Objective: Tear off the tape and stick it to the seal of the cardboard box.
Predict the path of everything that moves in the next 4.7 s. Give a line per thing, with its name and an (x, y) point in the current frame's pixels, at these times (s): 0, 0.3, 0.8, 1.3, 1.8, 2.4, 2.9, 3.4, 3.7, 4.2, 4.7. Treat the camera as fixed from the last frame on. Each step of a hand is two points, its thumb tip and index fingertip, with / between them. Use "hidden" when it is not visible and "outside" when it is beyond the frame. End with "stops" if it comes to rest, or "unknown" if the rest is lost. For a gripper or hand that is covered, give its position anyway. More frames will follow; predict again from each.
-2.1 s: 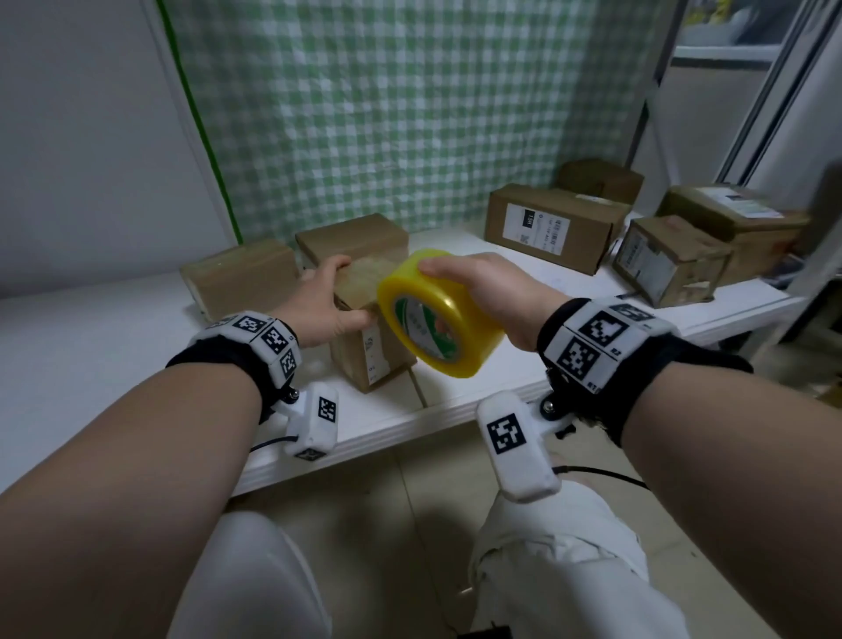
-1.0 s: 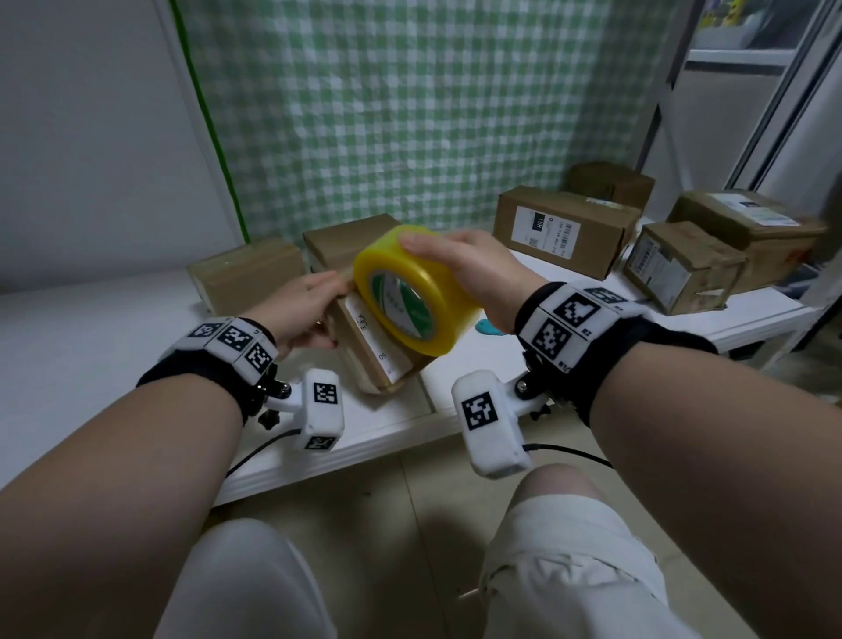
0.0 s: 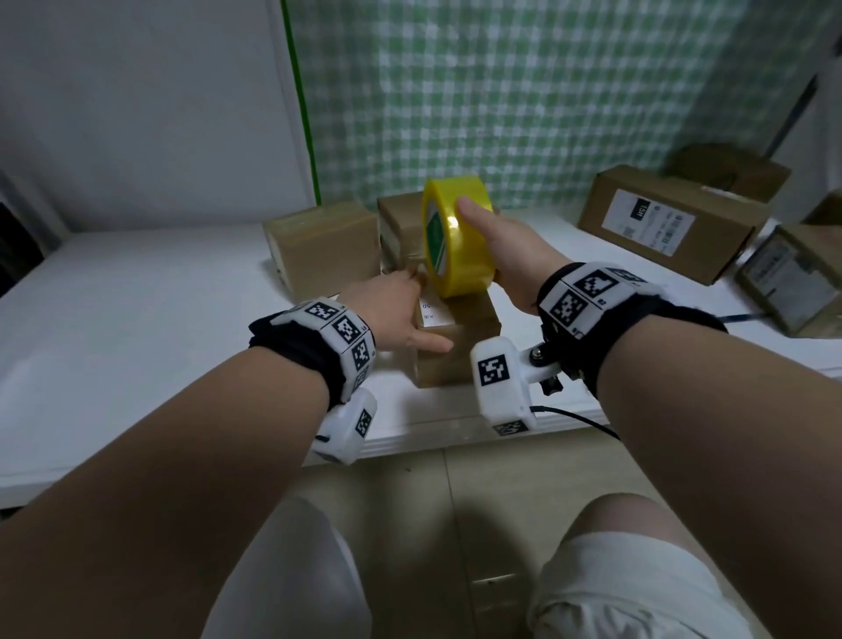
yellow tape roll: (457, 237) (478, 263) (544, 353) (547, 372) (550, 376) (566, 367) (564, 365) (560, 334) (533, 255) (493, 194) (482, 187)
small taped cardboard box: (454, 335) (460, 341) (463, 312) (468, 316) (470, 315) (477, 324) (476, 321) (470, 325) (459, 306) (460, 291) (465, 287)
left hand: (452, 345)/(425, 276) (462, 344)/(420, 300) (481, 333)/(432, 313) (486, 337)/(426, 315) (492, 349)/(441, 289) (486, 305)/(487, 279) (498, 349)/(518, 299) (490, 308)/(509, 272) (461, 257)/(467, 266) (462, 265)/(447, 245) (464, 292)/(442, 236)
right hand: (451, 192)/(460, 218) (471, 194)/(479, 222) (517, 280)/(533, 308) (521, 300)/(536, 322) (526, 314)/(531, 329) (538, 310)/(545, 331) (537, 310)/(545, 325) (538, 264)/(551, 287) (534, 172)/(540, 201) (504, 127)/(510, 142) (490, 108)/(488, 162)

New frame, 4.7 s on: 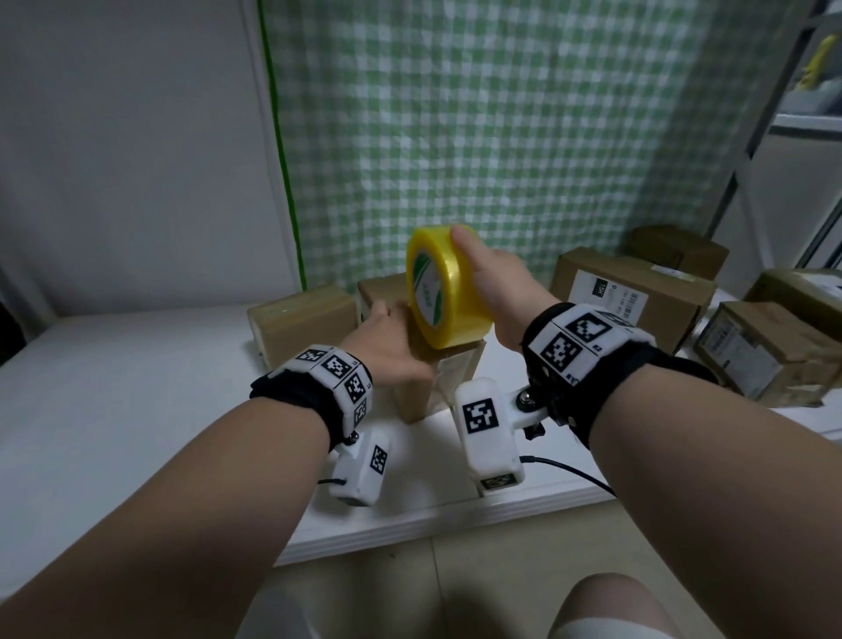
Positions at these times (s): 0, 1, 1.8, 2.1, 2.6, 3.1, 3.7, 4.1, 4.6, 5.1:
yellow tape roll: (447, 286) (499, 341) (511, 402) (509, 420) (481, 369) (430, 340) (410, 331) (413, 333) (436, 354) (474, 414)
small taped cardboard box: (438, 372) (438, 384) (435, 377) (437, 378) (422, 403) (423, 413) (430, 419) (433, 419) (433, 422) (415, 408)
left hand: (437, 377)/(415, 323) (447, 376)/(414, 330) (453, 374)/(410, 328) (448, 375)/(410, 326) (417, 345)/(408, 365) (393, 368)/(366, 338) (423, 440)/(393, 356) (429, 438)/(396, 355) (425, 438)/(396, 359) (427, 439)/(392, 352)
right hand: (448, 225)/(452, 262) (488, 264)/(495, 294) (500, 326)/(508, 356) (502, 345)/(506, 373) (476, 307)/(488, 326) (433, 286)/(435, 314) (414, 298)/(416, 319) (409, 294)/(417, 316) (432, 301)/(431, 335) (457, 337)/(458, 357)

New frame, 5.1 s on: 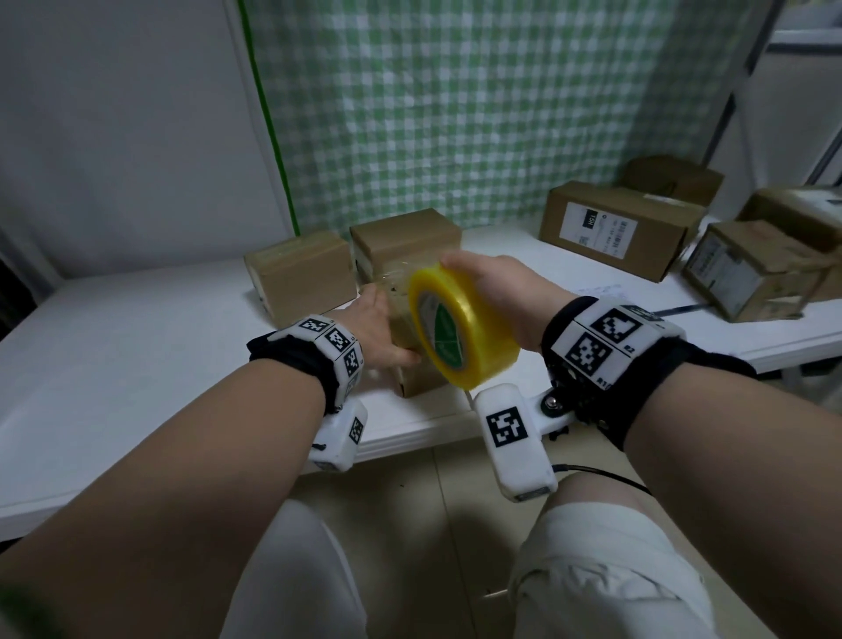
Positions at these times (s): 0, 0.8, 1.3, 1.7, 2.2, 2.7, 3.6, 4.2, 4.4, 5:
yellow tape roll: (460, 327) (485, 396) (484, 393) (479, 380) (477, 381) (477, 379) (474, 378) (481, 387) (482, 386) (494, 433)
small taped cardboard box: (409, 336) (421, 328) (421, 327) (415, 326) (413, 326) (408, 325) (410, 329) (414, 338) (416, 337) (430, 341)
left hand: (421, 362)/(385, 287) (423, 358)/(385, 283) (417, 369)/(388, 286) (412, 285)/(404, 265) (416, 314)/(420, 292) (426, 334)/(443, 322) (438, 326)/(438, 313) (444, 323)/(438, 307) (448, 319)/(439, 299) (453, 335)/(440, 305)
right hand: (439, 253)/(444, 278) (453, 327)/(464, 344) (446, 328)/(481, 322) (447, 325)/(446, 318) (446, 329)/(443, 319) (447, 329)/(446, 322) (437, 327)/(453, 316) (441, 333)/(453, 341) (453, 332)/(456, 345) (467, 371)/(467, 417)

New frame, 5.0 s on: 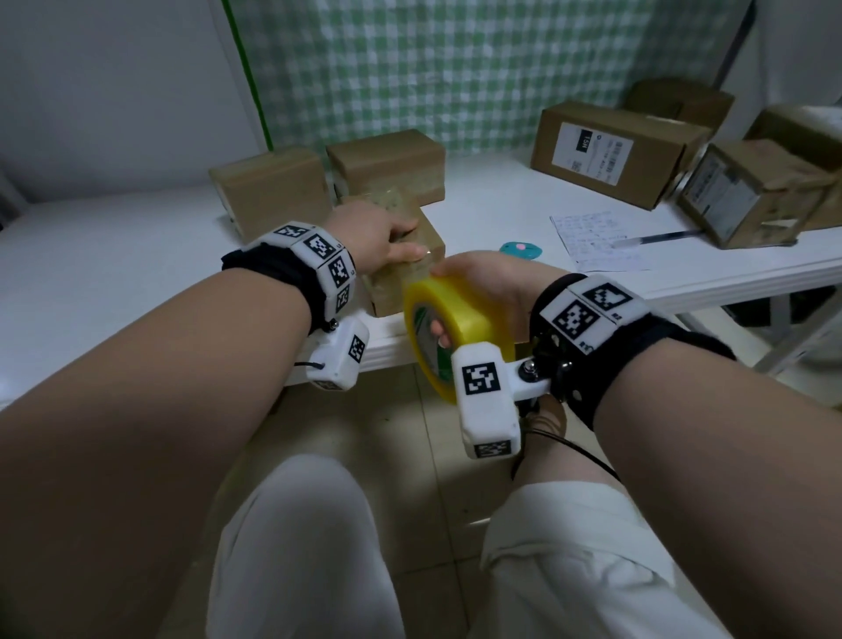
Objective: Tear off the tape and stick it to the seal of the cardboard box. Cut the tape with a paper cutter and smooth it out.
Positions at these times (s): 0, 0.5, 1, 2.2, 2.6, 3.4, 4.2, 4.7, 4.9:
yellow tape roll: (455, 336) (456, 365) (442, 358) (403, 350) (402, 355) (406, 363) (389, 371) stops
teal paper cutter: (521, 250) (521, 250) (521, 250) hidden hidden (493, 272) (400, 264) (397, 276) (395, 279)
left hand: (424, 248)/(414, 221) (425, 255)/(414, 220) (421, 267)/(407, 223) (389, 303)/(396, 295) (392, 303)/(401, 298) (395, 312)/(399, 300) (382, 319)/(393, 316) stops
right hand: (429, 272)/(428, 319) (433, 301)/(438, 320) (418, 298)/(430, 326) (500, 256)/(499, 245) (507, 261)/(507, 252) (481, 267)/(492, 265) (394, 271)/(391, 256) (387, 289)/(391, 267) (387, 288)/(390, 270)

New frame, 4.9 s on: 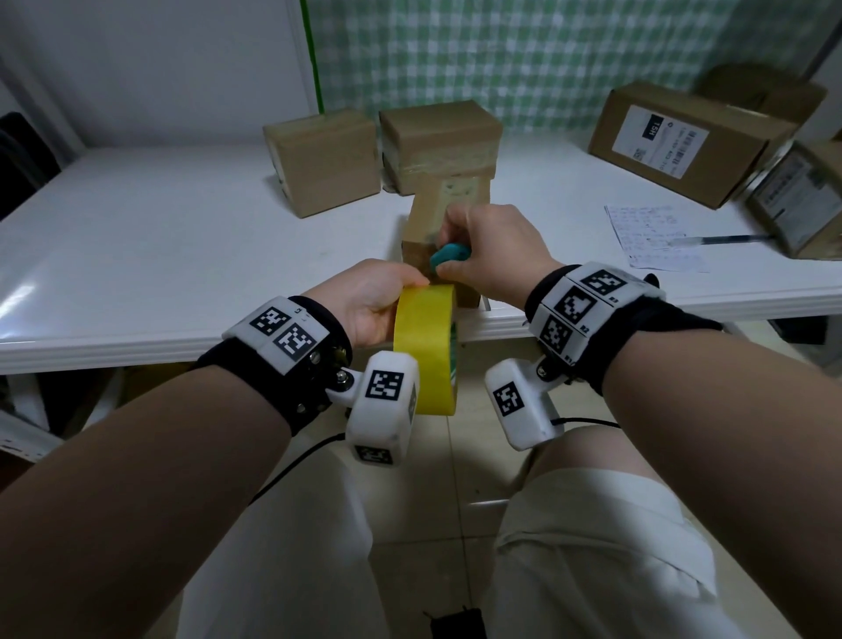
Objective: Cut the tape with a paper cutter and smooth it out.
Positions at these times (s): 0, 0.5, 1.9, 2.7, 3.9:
yellow tape roll: (426, 347) (425, 345) (426, 356) (357, 280) (331, 275)
teal paper cutter: (449, 257) (459, 258) (513, 315) (495, 268) (516, 269)
left hand: (430, 290)/(439, 293) (432, 285)/(438, 291) (445, 304)/(456, 276) (381, 220)/(390, 198) (482, 249)/(458, 201)
right hand: (437, 265)/(443, 247) (453, 264)/(435, 253) (458, 299)/(467, 267) (450, 205)/(455, 200) (477, 225)/(477, 221)

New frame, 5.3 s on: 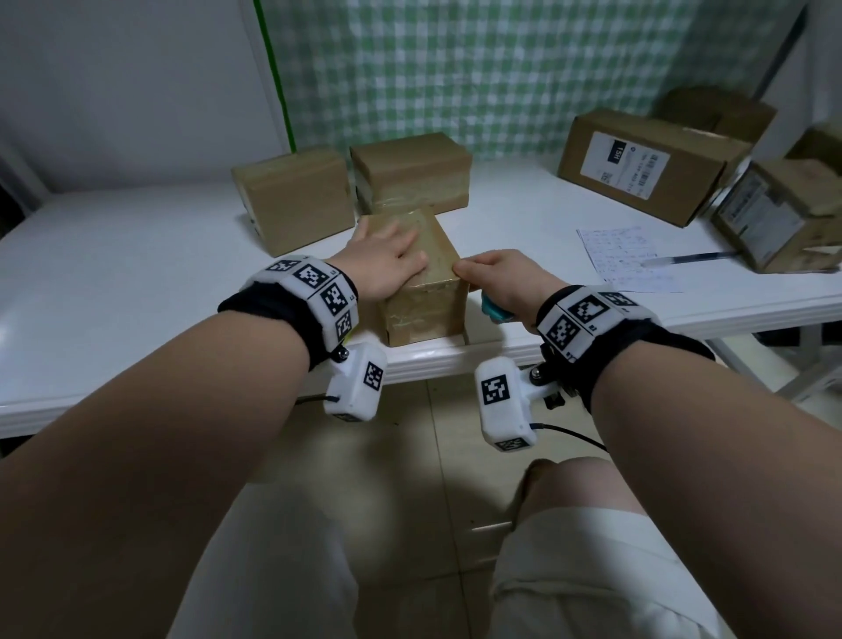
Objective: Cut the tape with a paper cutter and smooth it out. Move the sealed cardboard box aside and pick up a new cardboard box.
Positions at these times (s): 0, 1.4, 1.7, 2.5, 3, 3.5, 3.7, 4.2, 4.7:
small taped cardboard box: (417, 277) (508, 161) (497, 165) stops
teal paper cutter: (495, 308) (532, 202) (528, 198) (524, 253) (538, 277) (534, 292) (535, 289) (548, 302) (539, 315)
plain brown cardboard box with barcode: (410, 174) (421, 169) (421, 171) (442, 231) (445, 259) (441, 270) (438, 253) (443, 283) (444, 288)
left hand: (429, 255)/(412, 228) (424, 154)/(403, 128) (427, 182)/(400, 150) (414, 204)/(390, 173) (376, 217)/(387, 220) (385, 256)/(391, 259) (376, 263)/(376, 234) (387, 237)/(391, 262) (389, 272)/(391, 257)
right hand: (455, 261)/(453, 275) (527, 149)/(524, 184) (533, 146)/(529, 188) (495, 224)/(499, 212) (523, 191)/(522, 250) (512, 236)/(511, 251) (508, 249)/(510, 242) (522, 239)/(520, 272) (519, 255)/(516, 273)

